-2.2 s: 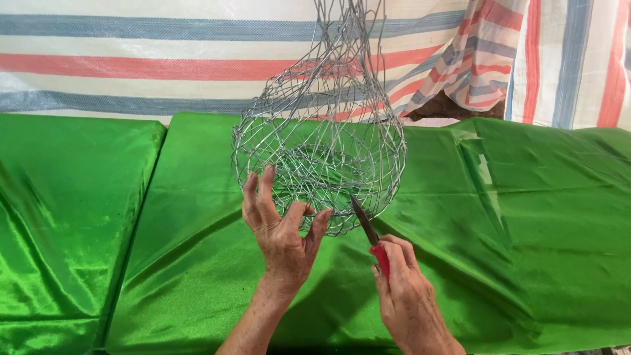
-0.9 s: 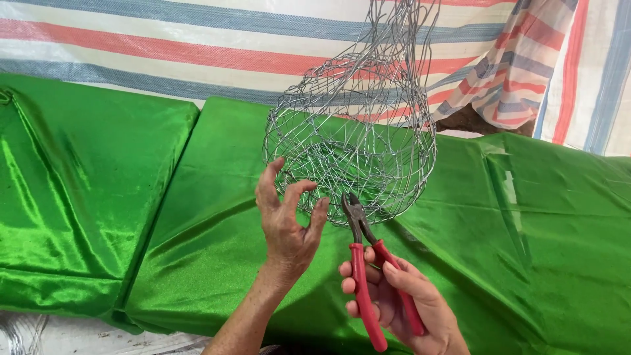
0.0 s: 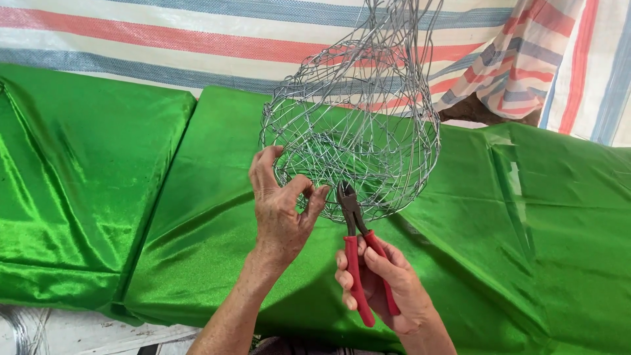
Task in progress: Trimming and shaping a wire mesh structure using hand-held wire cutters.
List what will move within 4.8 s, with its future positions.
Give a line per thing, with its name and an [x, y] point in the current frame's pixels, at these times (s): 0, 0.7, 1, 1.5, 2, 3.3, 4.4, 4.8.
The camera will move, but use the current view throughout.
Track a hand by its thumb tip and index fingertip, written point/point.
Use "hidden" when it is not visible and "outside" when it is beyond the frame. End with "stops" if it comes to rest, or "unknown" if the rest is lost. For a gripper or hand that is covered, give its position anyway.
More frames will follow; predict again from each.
woven silver wire mesh basket: [351, 130] [353, 132] [353, 131] [353, 132] [353, 130] [357, 128] [354, 151] [355, 152]
red-handled wire cutters: [360, 240] [360, 246] [358, 246] [387, 281] [378, 271] [487, 234] [459, 193] [455, 212]
left hand: [322, 184]/[310, 193] [323, 186]/[313, 189] [324, 185]/[313, 191] [321, 184]/[314, 187] [320, 187]/[312, 192] [283, 168]/[271, 154] [258, 128]/[277, 131] [266, 118]/[285, 127]
right hand: [365, 252]/[355, 253] [370, 259]/[356, 256] [363, 258]/[358, 259] [391, 302]/[378, 296] [381, 293]/[368, 284] [478, 251]/[466, 241] [447, 207]/[446, 197] [443, 229]/[441, 220]

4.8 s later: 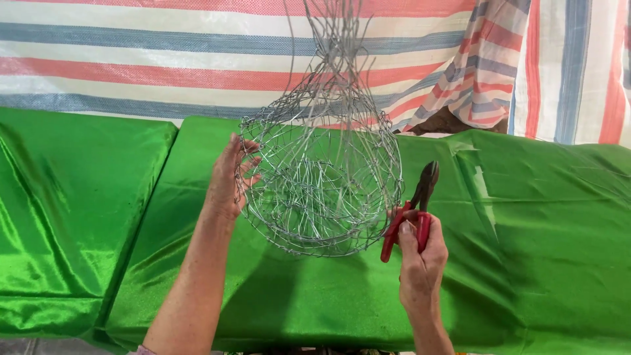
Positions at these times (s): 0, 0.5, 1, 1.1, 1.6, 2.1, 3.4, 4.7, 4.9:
woven silver wire mesh basket: [320, 163] [325, 164] [326, 165] [327, 164] [331, 164] [325, 167] [328, 175] [330, 172] [332, 171]
red-handled wire cutters: [415, 210] [423, 227] [407, 264] [412, 258] [434, 246] [442, 243] [445, 200] [438, 186] [444, 191]
left hand: [235, 137]/[257, 145] [223, 134]/[230, 131] [342, 205]/[321, 178] [344, 202]/[324, 177] [377, 178]/[348, 144] [357, 181]/[334, 191] [349, 211]/[323, 216] [372, 202]/[342, 205] [367, 197]/[338, 200]
right hand: [405, 226]/[404, 219] [417, 243]/[413, 231] [415, 286]/[399, 276] [418, 279]/[402, 269] [437, 264]/[422, 259] [450, 260]/[429, 254] [450, 209]/[426, 206] [445, 197]/[439, 201] [446, 206]/[439, 207]

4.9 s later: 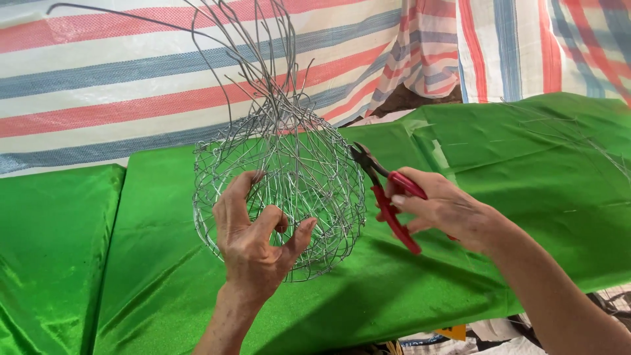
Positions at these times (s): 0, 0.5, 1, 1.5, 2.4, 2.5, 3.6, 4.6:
woven silver wire mesh basket: [281, 187] [274, 189] [272, 192] [269, 196] [261, 205] [261, 197] [259, 187] [261, 186]
red-handled wire cutters: [389, 187] [403, 219] [402, 216] [403, 209] [372, 211] [374, 213] [358, 263] [329, 308]
left hand: [308, 216]/[282, 224] [294, 211]/[270, 217] [298, 215]/[277, 210] [287, 214]/[269, 220] [190, 232]/[214, 250] [175, 223]/[204, 243] [235, 226]/[212, 205] [260, 229]/[242, 210]
right hand: [394, 203]/[389, 204] [408, 240]/[395, 230] [400, 234]/[392, 229] [399, 222]/[395, 215] [367, 228]/[365, 220] [369, 232]/[365, 225] [355, 285]/[345, 272] [342, 329]/[327, 324]

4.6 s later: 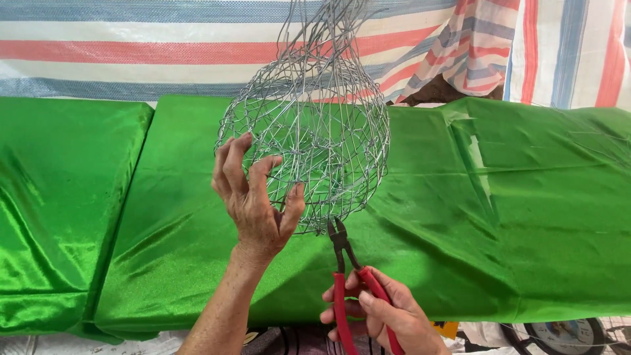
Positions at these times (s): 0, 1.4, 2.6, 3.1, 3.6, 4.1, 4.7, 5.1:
red-handled wire cutters: [351, 275] [362, 276] [342, 268] [352, 260] [352, 259] [348, 284] [363, 282] [366, 281]
left hand: [296, 184]/[280, 162] [291, 184]/[275, 158] [285, 198]/[261, 161] [270, 205]/[259, 159] [262, 207]/[258, 161] [271, 202]/[260, 159] [305, 201]/[267, 152] [292, 162]/[264, 146]
right hand: [362, 297]/[347, 290] [370, 295]/[355, 290] [349, 287]/[338, 282] [355, 275]/[352, 276] [354, 271]/[351, 275] [355, 301]/[346, 300] [367, 297]/[357, 293] [371, 299]/[359, 294]

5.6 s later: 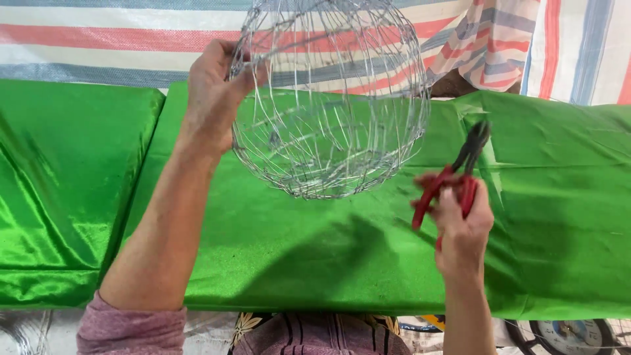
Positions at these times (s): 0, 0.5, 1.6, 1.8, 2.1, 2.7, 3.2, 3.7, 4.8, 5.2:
woven silver wire mesh basket: [330, 97] [326, 101] [295, 82] [290, 80] [295, 76] [316, 79] [327, 86] [323, 92] [310, 84] [311, 81]
red-handled wire cutters: [456, 177] [441, 119] [347, 218] [339, 202] [349, 194] [360, 202] [379, 208] [411, 213] [368, 160] [368, 150]
left hand: [268, 68]/[251, 50] [274, 72]/[261, 60] [305, 74]/[289, 21] [299, 69]/[281, 17] [302, 71]/[289, 19] [331, 81]/[334, 39] [346, 95]/[353, 52] [339, 118]/[346, 63] [308, 67]/[315, 31] [311, 51]/[318, 24]
right hand: [448, 189]/[445, 179] [430, 131]/[434, 121] [355, 237]/[341, 229] [348, 221]/[333, 211] [357, 209]/[344, 200] [370, 222]/[353, 212] [390, 229]/[371, 218] [416, 237]/[403, 226] [367, 185]/[365, 171] [367, 174]/[371, 152]

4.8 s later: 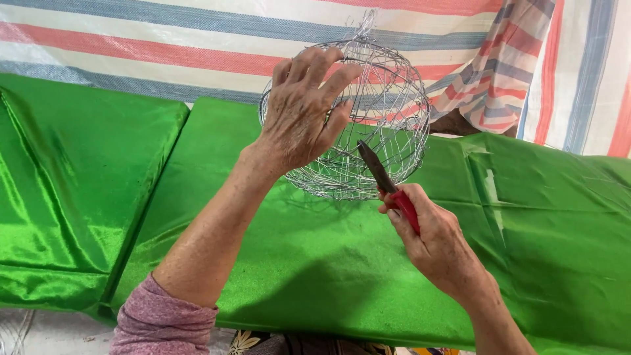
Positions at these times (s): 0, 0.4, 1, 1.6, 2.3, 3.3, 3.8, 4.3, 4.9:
woven silver wire mesh basket: [345, 118] [345, 115] [345, 113] [344, 113] [343, 115] [345, 136] [343, 138] [337, 136] [333, 137]
red-handled wire cutters: [391, 191] [392, 182] [394, 176] [398, 177] [411, 214] [423, 253] [407, 252] [405, 240] [409, 234]
left hand: [346, 104]/[355, 74] [350, 90]/[357, 68] [353, 86]/[360, 64] [353, 89]/[361, 69] [356, 111]/[352, 81] [370, 149]/[342, 144] [374, 152]/[360, 112] [373, 154]/[373, 112] [379, 149]/[375, 136]
right hand: [389, 215]/[387, 202] [390, 204]/[395, 184] [396, 196]/[398, 171] [417, 195]/[412, 161] [410, 241]/[394, 216] [423, 277]/[409, 254] [410, 276]/[396, 255] [409, 260]/[393, 239] [406, 250]/[394, 235]

